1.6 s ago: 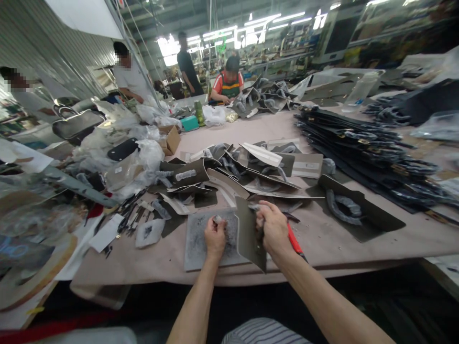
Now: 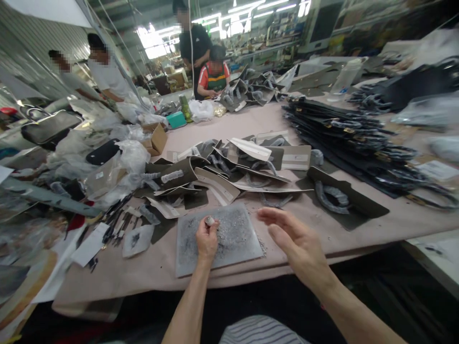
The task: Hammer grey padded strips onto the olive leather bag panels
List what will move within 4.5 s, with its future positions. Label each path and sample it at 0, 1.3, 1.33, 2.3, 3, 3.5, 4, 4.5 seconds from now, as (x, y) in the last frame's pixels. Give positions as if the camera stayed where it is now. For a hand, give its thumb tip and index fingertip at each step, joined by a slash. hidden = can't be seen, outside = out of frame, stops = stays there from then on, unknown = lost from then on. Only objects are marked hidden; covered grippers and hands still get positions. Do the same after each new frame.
red and black claw hammer: (288, 241) (288, 241) (288, 241) (288, 241) (302, 247) (298, 187) (288, 226) (294, 234)
small metal punch: hidden (221, 209) (222, 208) (233, 209) (241, 213) (240, 212) (240, 213) (222, 203)
right hand: (275, 229)/(266, 208) (260, 240)/(264, 244) (260, 240)/(263, 241) (244, 253)/(238, 239) (286, 231)/(290, 237) (283, 192)/(289, 199) (280, 224)/(285, 232) (245, 248)/(242, 247)

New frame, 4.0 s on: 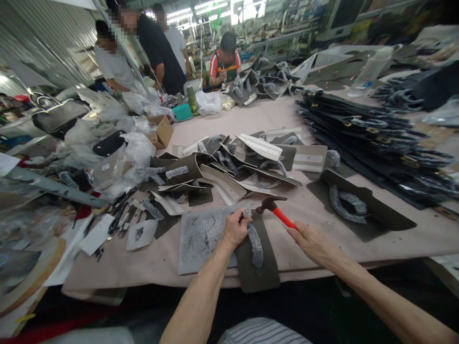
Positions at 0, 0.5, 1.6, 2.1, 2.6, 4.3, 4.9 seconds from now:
red and black claw hammer: (298, 232) (305, 241) (300, 238) (297, 245) (335, 200) (303, 243) (303, 243)
small metal punch: (246, 214) (228, 203) (236, 212) (241, 214) (243, 214) hidden (222, 219)
left hand: (248, 218)/(251, 214) (237, 204)/(235, 204) (241, 214)/(240, 211) (244, 218)/(246, 215) (245, 220)/(248, 217) unknown
right hand: (289, 229)/(294, 237) (251, 251)/(247, 250) (291, 235)/(298, 232) (284, 227)/(287, 236) (302, 199)/(306, 207) (250, 221)/(244, 212) (338, 206)/(334, 203)

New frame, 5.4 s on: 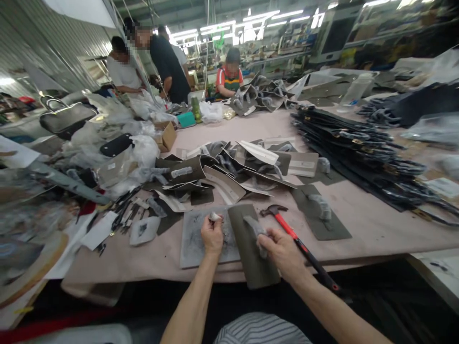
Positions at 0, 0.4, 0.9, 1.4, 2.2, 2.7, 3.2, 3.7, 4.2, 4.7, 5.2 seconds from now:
red and black claw hammer: (298, 243) (298, 243) (298, 243) (297, 249) (276, 227) (293, 236) (298, 240) (298, 240) (298, 240) (298, 240) (300, 244)
small metal punch: (214, 218) (233, 208) (234, 210) (238, 213) (241, 217) (241, 215) (227, 202) (231, 207) (236, 207) (239, 208) (245, 212)
olive leather panel with grey strip: (253, 246) (249, 245) (251, 249) (251, 249) (251, 249) (251, 249) (246, 254) (253, 246) (251, 244) (252, 245) (256, 248)
left hand: (221, 217)/(219, 215) (239, 210)/(237, 208) (240, 212)/(239, 212) (242, 217)/(242, 213) (242, 220)/(245, 217) (243, 220)/(244, 210) (235, 202)/(232, 202) (239, 209)/(237, 206) (242, 210)/(242, 208) (245, 211)/(245, 210) (247, 217)/(250, 213)
right hand: (260, 233)/(261, 240) (249, 245)/(250, 236) (270, 234)/(269, 229) (286, 239)/(288, 242) (274, 219)/(280, 228) (282, 234)/(278, 225) (251, 249)/(247, 247) (247, 232)/(251, 227) (247, 241)/(247, 234) (247, 243)/(248, 236) (296, 245)/(299, 245)

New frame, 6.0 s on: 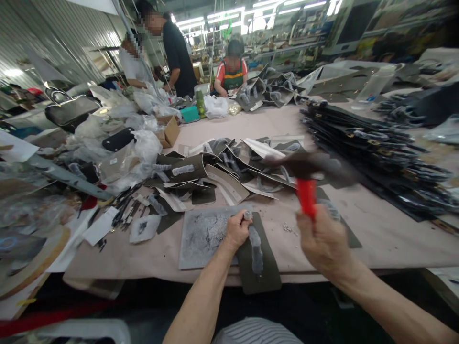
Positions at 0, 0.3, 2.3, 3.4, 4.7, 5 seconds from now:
red and black claw hammer: (311, 218) (297, 235) (301, 246) (301, 246) (329, 213) (298, 239)
small metal punch: (247, 216) (248, 216) (226, 217) (236, 213) (243, 219) (243, 219)
olive leather panel with grey strip: (339, 217) (339, 217) (331, 226) (252, 255) stops
left hand: (249, 220)/(252, 217) (250, 220)/(253, 216) (232, 218)/(231, 216) (241, 215)/(241, 213) (245, 222)/(248, 220) (245, 223)/(249, 221)
right hand: (300, 214)/(303, 223) (289, 235)/(293, 242) (334, 214)/(339, 205) (272, 249)/(274, 235) (304, 218)/(305, 226) (292, 240)/(296, 246)

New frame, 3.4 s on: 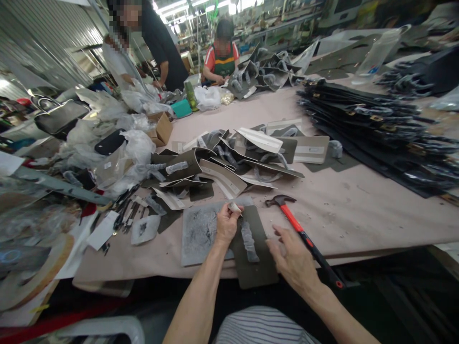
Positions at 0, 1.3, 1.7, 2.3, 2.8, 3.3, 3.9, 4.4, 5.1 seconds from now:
red and black claw hammer: (302, 234) (325, 202) (298, 228) (306, 235) (306, 235) (300, 232) (292, 221) (324, 201) (302, 232)
small metal punch: (234, 207) (242, 212) (242, 213) (227, 201) (230, 203) (234, 207) (240, 209) stops
left hand: (239, 209)/(239, 207) (243, 216)/(247, 213) (244, 217)/(247, 214) (233, 202)/(231, 202) (238, 206)/(236, 203) (240, 209)/(240, 207) (243, 215)/(245, 211) (243, 216)/(246, 213) (245, 216)/(244, 205)
right hand: (271, 240)/(274, 226) (299, 209)/(301, 216) (292, 229)/(297, 235) (249, 244)/(245, 244) (242, 233)/(246, 221) (285, 225)/(291, 220) (280, 215)/(283, 225) (305, 200)/(302, 208) (278, 233)/(272, 220)

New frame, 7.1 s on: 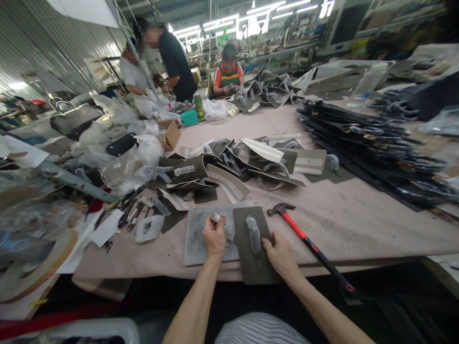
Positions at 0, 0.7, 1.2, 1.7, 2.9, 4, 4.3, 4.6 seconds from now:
red and black claw hammer: (306, 240) (306, 240) (306, 240) (308, 239) (293, 217) (310, 239) stops
small metal punch: (215, 218) (242, 205) (243, 206) (248, 209) (250, 209) (233, 199) (235, 206) (235, 210)
left hand: (223, 216)/(220, 215) (248, 207)/(246, 206) (249, 209)/(248, 207) (252, 213)/(253, 210) (252, 215)/(255, 213) (241, 201)/(239, 199) (241, 207)/(240, 205) (241, 211)/(240, 209)
right hand: (265, 235)/(266, 239) (266, 250)/(249, 230) (264, 248)/(251, 235) (295, 232)/(294, 224) (283, 219)/(289, 225) (253, 229)/(257, 226) (243, 238)/(251, 231) (239, 246)/(247, 230)

